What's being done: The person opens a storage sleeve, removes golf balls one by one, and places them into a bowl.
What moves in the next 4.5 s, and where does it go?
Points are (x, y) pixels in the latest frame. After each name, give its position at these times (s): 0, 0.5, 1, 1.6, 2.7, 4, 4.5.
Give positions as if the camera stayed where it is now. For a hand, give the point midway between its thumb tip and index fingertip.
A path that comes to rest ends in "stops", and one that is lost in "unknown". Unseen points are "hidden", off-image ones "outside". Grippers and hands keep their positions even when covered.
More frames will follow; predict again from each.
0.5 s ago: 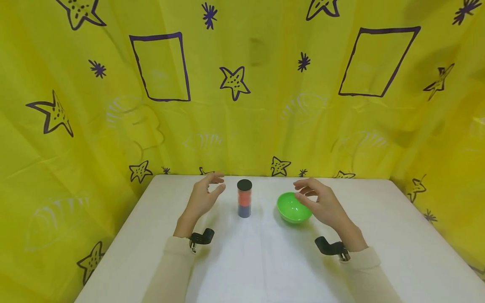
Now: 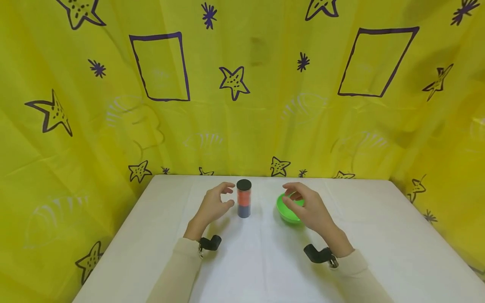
clear plastic sleeve: (244, 200) (244, 200) (245, 203) (253, 204) (259, 204) stops
black round cap: (243, 184) (244, 185) (247, 190) (259, 197) (277, 199) stops
orange golf ball: (244, 194) (244, 194) (246, 198) (255, 203) (267, 201) stops
orange golf ball: (244, 201) (244, 202) (245, 205) (250, 207) (257, 205) stops
left hand: (238, 194) (247, 201) (250, 204) (256, 206) (262, 208) stops
right hand: (287, 194) (277, 200) (274, 202) (271, 202) (278, 200) stops

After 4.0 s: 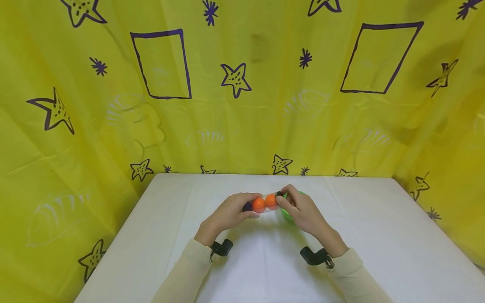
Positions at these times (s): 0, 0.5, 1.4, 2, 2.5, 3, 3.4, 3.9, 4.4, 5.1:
clear plastic sleeve: (261, 204) (260, 205) (259, 206) (258, 208) (257, 209) (256, 209) (255, 205) (252, 203) (251, 201) (244, 195)
black round cap: (280, 199) (279, 200) (278, 201) (277, 201) (276, 202) (276, 201) (279, 199) (279, 199) (279, 200) (271, 208)
orange golf ball: (271, 201) (271, 202) (269, 203) (268, 205) (268, 206) (266, 206) (266, 202) (263, 201) (262, 200) (254, 193)
orange golf ball: (258, 205) (258, 206) (257, 207) (255, 210) (254, 210) (254, 210) (252, 206) (250, 204) (249, 203) (240, 197)
dark blue golf ball: (247, 206) (247, 207) (245, 208) (243, 210) (242, 210) (241, 210) (240, 207) (238, 205) (237, 203) (230, 198)
left hand: (264, 208) (264, 210) (264, 212) (262, 215) (262, 214) (260, 214) (259, 211) (256, 208) (254, 206) (246, 199)
right hand: (282, 198) (281, 199) (279, 201) (278, 203) (278, 203) (278, 203) (282, 201) (283, 202) (281, 202) (275, 211)

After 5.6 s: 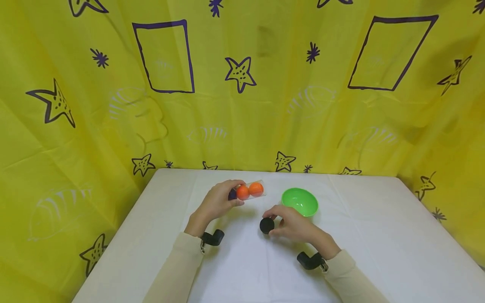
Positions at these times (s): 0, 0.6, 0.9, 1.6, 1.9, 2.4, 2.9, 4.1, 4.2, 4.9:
clear plastic sleeve: (246, 191) (249, 192) (249, 193) (250, 193) (251, 193) (253, 195) (253, 195) stops
black round cap: (267, 226) (268, 235) stops
orange golf ball: (256, 189) (259, 191) (259, 191) (260, 192) (262, 193) (263, 196) stops
orange golf ball: (242, 193) (245, 193) (245, 194) (246, 193) (247, 193) (249, 195) stops
right hand: (271, 227) (272, 235) (273, 235) (278, 208) (277, 203) (276, 200) (275, 201) (277, 200) stops

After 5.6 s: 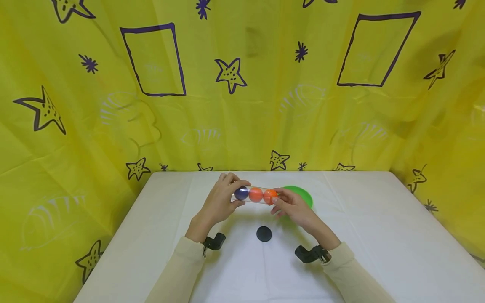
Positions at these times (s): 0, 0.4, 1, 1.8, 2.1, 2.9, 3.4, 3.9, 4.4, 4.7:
orange golf ball: (271, 196) (272, 196) (274, 196) (285, 190) (289, 188) (297, 189) (297, 192) (297, 195) (296, 198) (296, 199)
right hand: (274, 197) (275, 197) (276, 198) (288, 193) (292, 190) (300, 190) (301, 192) (301, 195) (301, 198) (300, 199)

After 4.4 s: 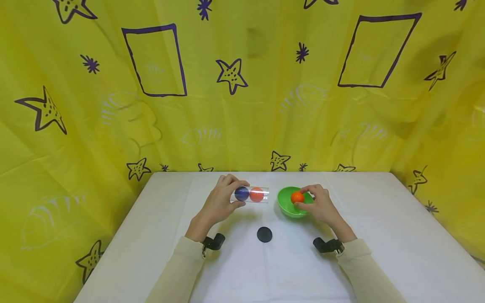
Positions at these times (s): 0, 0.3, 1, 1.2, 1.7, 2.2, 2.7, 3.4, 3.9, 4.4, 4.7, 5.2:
orange golf ball: (257, 194) (257, 195) (257, 195) (257, 195) (258, 195) (263, 196) (273, 196) (276, 197) (277, 198) (283, 192) (291, 189) (300, 187)
dark blue golf ball: (242, 194) (241, 194) (242, 193) (242, 193) (243, 194) (247, 194) (258, 195) stops
right hand: (302, 199) (301, 200) (304, 192) (302, 190) (284, 198) (275, 200) (276, 200) (277, 201) (278, 201) (286, 195) (293, 191) (303, 188)

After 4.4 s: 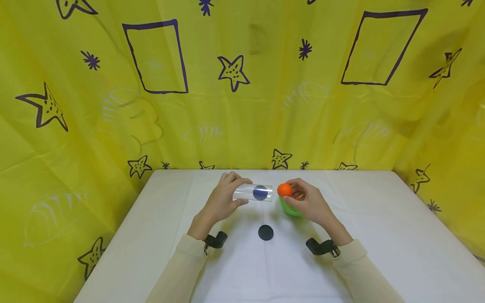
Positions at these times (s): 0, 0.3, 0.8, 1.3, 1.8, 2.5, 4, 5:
orange golf ball: (284, 190) (292, 187) (301, 185) (308, 189) (308, 195) (303, 204) (293, 203) (293, 203)
dark blue golf ball: (260, 193) (260, 192) (260, 192) (260, 191) (260, 191) (260, 192) (261, 193) (270, 196)
right hand: (288, 194) (295, 189) (305, 187) (311, 190) (311, 197) (310, 200) (295, 195) (278, 200)

